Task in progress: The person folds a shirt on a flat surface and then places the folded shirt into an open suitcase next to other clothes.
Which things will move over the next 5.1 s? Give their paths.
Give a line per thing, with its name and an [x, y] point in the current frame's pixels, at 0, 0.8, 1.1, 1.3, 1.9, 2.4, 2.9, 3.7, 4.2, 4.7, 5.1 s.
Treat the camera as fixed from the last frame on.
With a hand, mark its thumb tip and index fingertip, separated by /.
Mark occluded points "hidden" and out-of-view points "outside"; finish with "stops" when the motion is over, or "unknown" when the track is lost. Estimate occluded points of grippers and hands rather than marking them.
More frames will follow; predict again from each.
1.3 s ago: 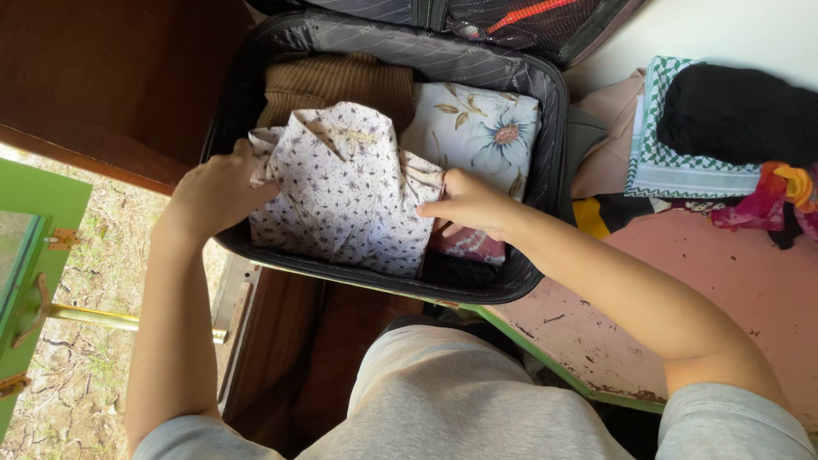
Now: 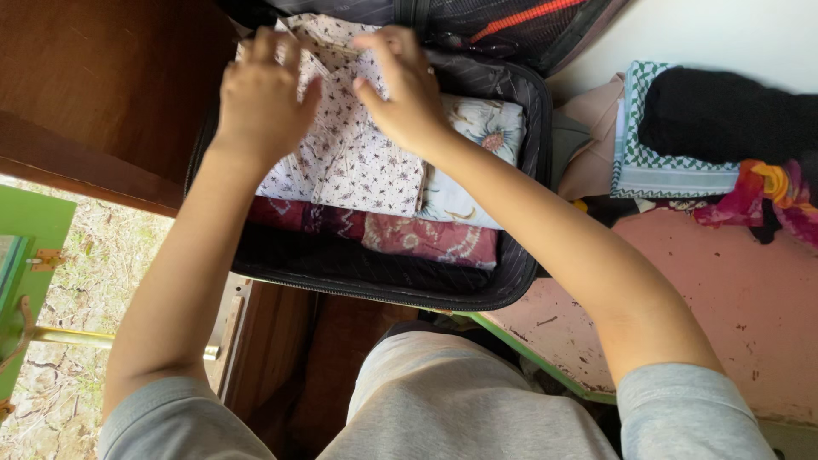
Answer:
left hand: [307, 70]/[286, 41] [331, 93]/[306, 71] [324, 86]/[294, 55] [317, 83]/[303, 50] [335, 107]/[309, 66] [305, 163]/[283, 110] [306, 162]/[290, 104] [475, 284]/[460, 230] [594, 317]/[605, 269] [593, 317]/[593, 277] [630, 322]/[619, 277]
right hand: [364, 84]/[364, 38] [351, 111]/[356, 73] [349, 113]/[358, 65] [344, 113]/[356, 60] [339, 134]/[354, 76] [316, 177]/[325, 114] [319, 180]/[320, 109] [490, 299]/[486, 249] [595, 307]/[613, 251] [620, 314]/[634, 268] [633, 324]/[649, 284]

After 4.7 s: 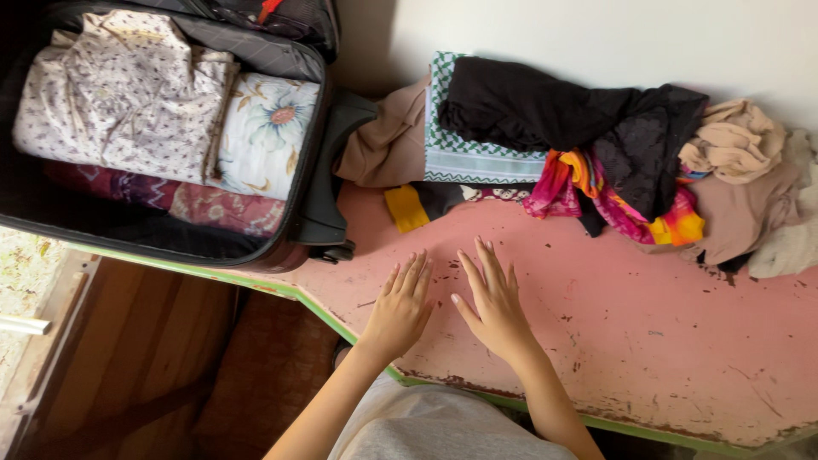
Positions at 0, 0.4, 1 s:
left hand: [432, 301]/[429, 260] [469, 306]/[457, 261] [471, 228]/[482, 194]
right hand: [454, 297]/[463, 251] [481, 311]/[493, 270] [501, 225]/[501, 208]

